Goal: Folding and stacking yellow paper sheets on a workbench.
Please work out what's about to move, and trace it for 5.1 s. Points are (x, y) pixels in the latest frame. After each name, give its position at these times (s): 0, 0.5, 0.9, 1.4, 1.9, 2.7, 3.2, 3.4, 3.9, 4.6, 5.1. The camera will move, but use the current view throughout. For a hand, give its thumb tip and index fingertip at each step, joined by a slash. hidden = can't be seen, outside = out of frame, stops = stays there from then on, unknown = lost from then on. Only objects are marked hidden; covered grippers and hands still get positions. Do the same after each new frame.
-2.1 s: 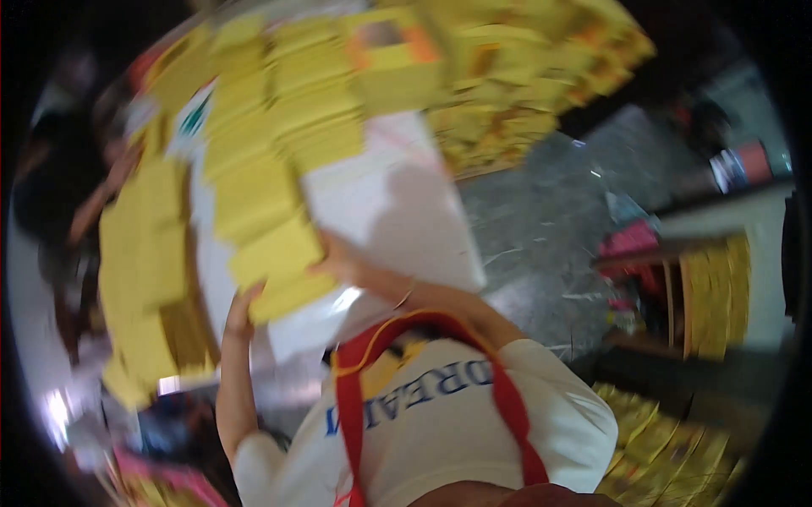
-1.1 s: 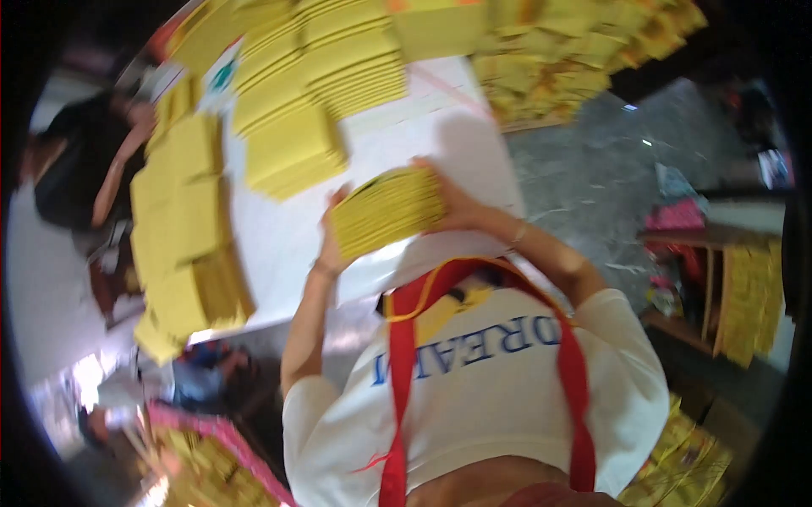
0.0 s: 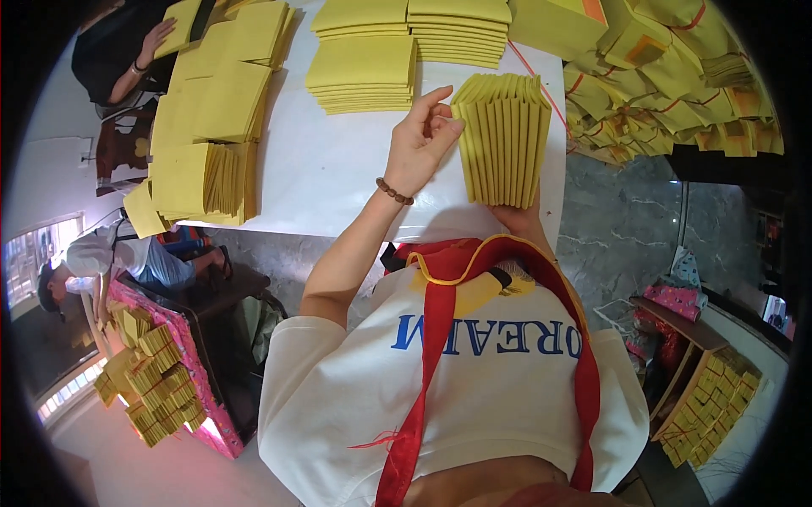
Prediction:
left hand: (456, 125)/(450, 95) (452, 128)/(445, 105) (454, 127)/(445, 103) (454, 124)/(448, 101) (457, 123)/(458, 103) (466, 114)/(453, 104) (475, 123)/(445, 107) (478, 123)/(446, 107) (470, 123)/(458, 99) (462, 111)/(454, 102) (468, 107)/(455, 92)

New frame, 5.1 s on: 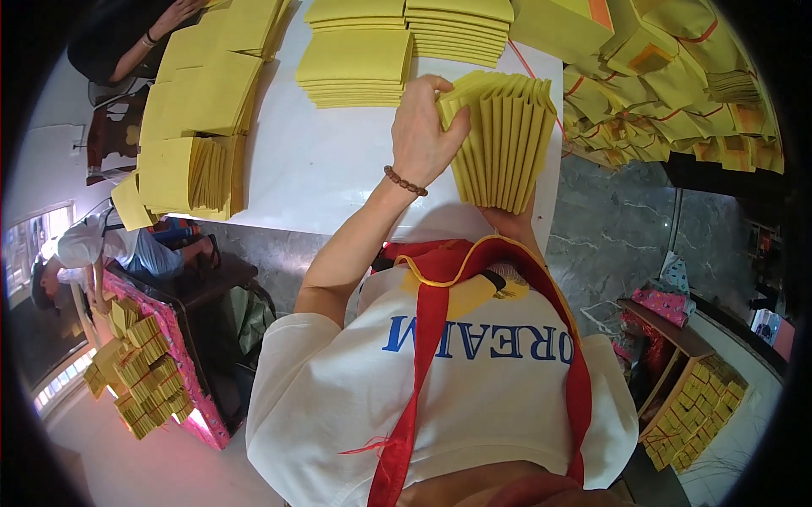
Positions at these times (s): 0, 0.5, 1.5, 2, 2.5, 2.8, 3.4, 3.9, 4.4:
stack of folded yellow paper: (501, 139) (500, 139) (503, 139) (505, 139) (507, 150) (505, 156) (501, 166) (613, 142) (569, 110)
folded yellow paper packet: hidden hidden hidden hidden (509, 135) (506, 145) (505, 130) (406, 158) (347, 167)
left hand: (464, 108)/(451, 91) (474, 119)/(463, 108) (488, 120)/(470, 105) (484, 124)/(475, 105) (462, 169)/(485, 142) (463, 164)/(479, 146) (458, 152)/(475, 133) (359, 181)/(377, 160) (391, 176)/(375, 118)
right hand: (529, 165)/(496, 148) (526, 161)/(490, 145) (525, 163)/(487, 148) (525, 165)/(490, 149) (528, 157)/(518, 147) (551, 164)/(529, 153) (529, 162)/(539, 139) (633, 182)/(622, 161) (600, 153)/(585, 126)

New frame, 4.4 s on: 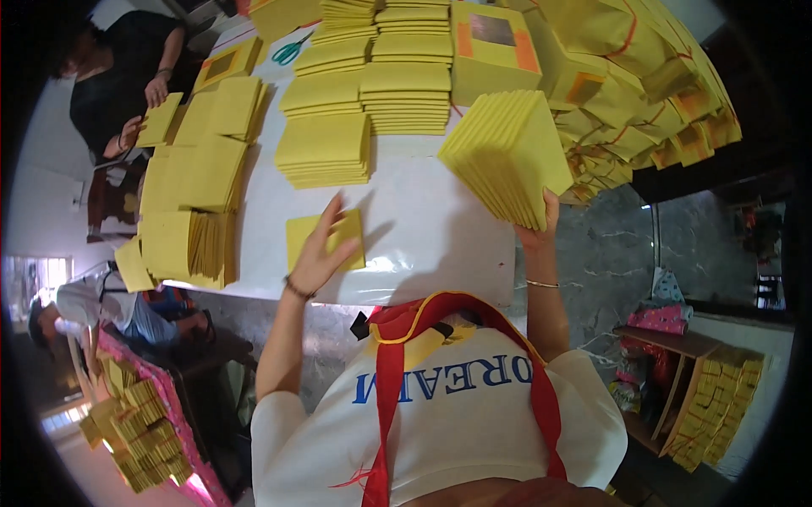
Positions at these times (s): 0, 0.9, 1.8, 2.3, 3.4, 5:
stack of folded yellow paper: (507, 157) (463, 189) (460, 189) (462, 179) (455, 158) (333, 43)
left hand: (356, 245)/(338, 196) (436, 213)/(413, 148) (446, 228)/(415, 153) (451, 211)/(431, 149) (443, 164)/(423, 135) (317, 29)/(293, 37)
right hand: (543, 188)/(525, 168) (478, 216)/(487, 180) (455, 233)/(468, 177) (462, 210)/(488, 146) (477, 142)/(465, 133) (437, 167)/(434, 160)

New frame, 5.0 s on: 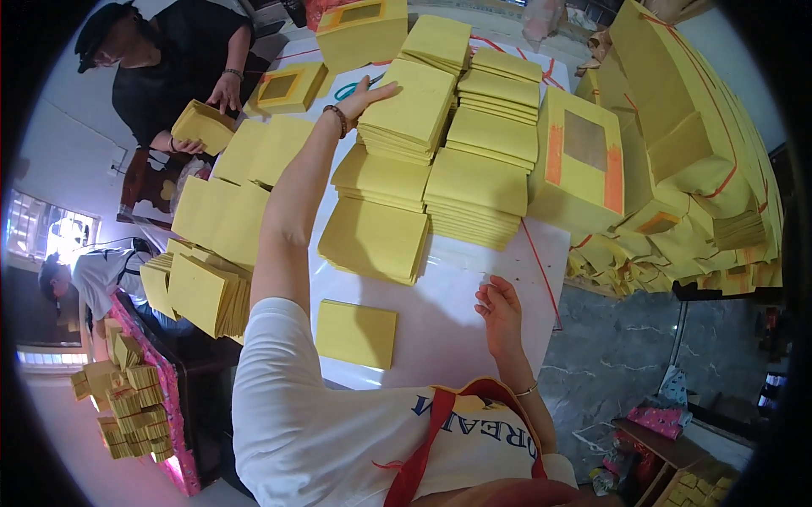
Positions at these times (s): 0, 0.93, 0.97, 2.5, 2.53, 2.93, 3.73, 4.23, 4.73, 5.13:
thick stack of yellow sheets with silver foil: (580, 157) (580, 157) (580, 157) (580, 157) (580, 157) (580, 157) (570, 155) (582, 157) (608, 273) (547, 346)
left hand: (393, 86)/(365, 80) (313, 268)/(301, 251) (321, 280)/(306, 261) (409, 320)/(409, 295) (435, 316)/(437, 291) (581, 219)/(583, 186) (551, 161)/(544, 133) (565, 163)/(562, 131) (559, 324)/(593, 262) (491, 401)/(516, 349)
right hand: (489, 288)/(488, 277) (492, 307)/(491, 297) (490, 308)/(489, 298) (587, 279)/(588, 265) (594, 273)/(594, 260) (587, 230)/(571, 230) (600, 210)/(579, 199) (606, 201)/(591, 182) (588, 217)/(568, 203) (550, 268)/(527, 259)

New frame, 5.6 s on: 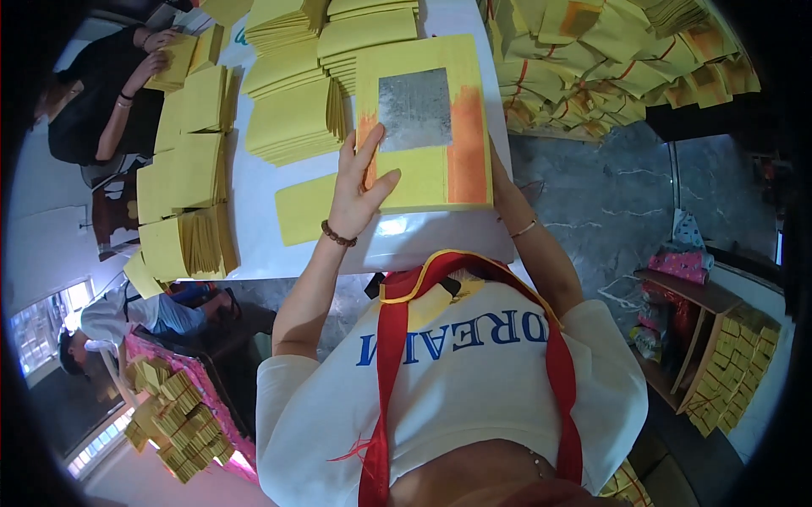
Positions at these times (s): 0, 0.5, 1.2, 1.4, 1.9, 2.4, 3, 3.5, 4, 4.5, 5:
thick stack of yellow sheets with silver foil: (420, 124) (445, 130) (449, 126) (452, 127) (451, 149) (433, 94) stops
thin bunch of yellow sheets with silver foil: hidden hidden hidden hidden hidden (441, 157) (440, 159) (439, 152) (445, 156) (440, 181) (438, 164)
left hand: (400, 178)/(384, 130) (415, 174)/(393, 126) (375, 141)/(394, 136) (381, 123)/(406, 127) (387, 150)/(404, 160) (432, 233)/(427, 179) (426, 214)/(424, 203) (415, 190)/(415, 191) (399, 184)/(418, 160) (409, 220)/(408, 203) (402, 163)/(404, 152)
right hand: (486, 132)/(455, 134) (534, 119)/(496, 108) (515, 152)/(490, 145) (514, 152)/(489, 144) (524, 150)/(501, 135) (490, 182)/(483, 180) (519, 170)/(486, 183) (494, 185)/(477, 172) (494, 192)/(484, 169) (496, 211)/(492, 195) (488, 173)/(487, 148)

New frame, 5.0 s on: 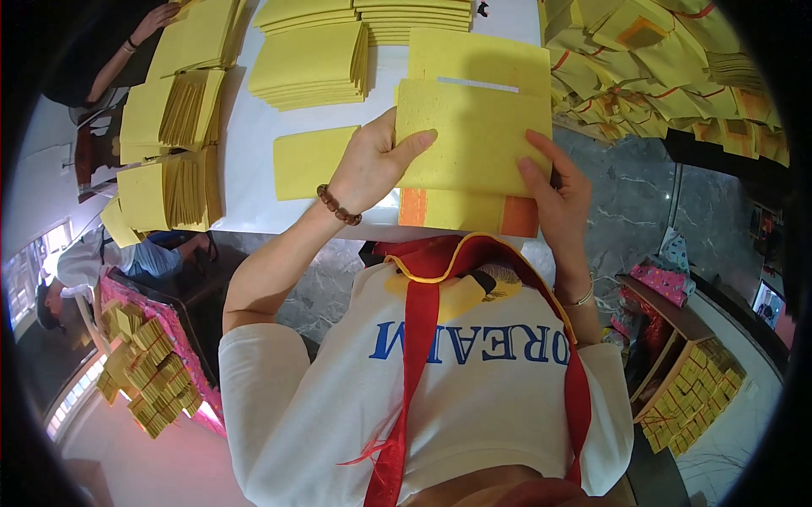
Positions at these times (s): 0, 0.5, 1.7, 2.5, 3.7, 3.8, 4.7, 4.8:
thin bunch of yellow sheets with silver foil: (472, 142) (474, 139) (476, 152) (444, 156) (319, 152) (318, 154) (314, 179) (314, 179)
left hand: (431, 133)/(432, 119) (426, 134)/(397, 103) (452, 157)/(460, 107) (458, 151)/(481, 114) (341, 175)/(334, 145) (337, 175)/(331, 146) (442, 188)/(448, 176) (440, 174)/(441, 165)
right hand: (523, 163)/(526, 135) (522, 159)/(527, 135) (457, 185)/(455, 138) (638, 165)/(631, 114) (572, 149)/(571, 128) (558, 150)/(556, 130) (554, 163)/(517, 158) (566, 162)/(517, 155)

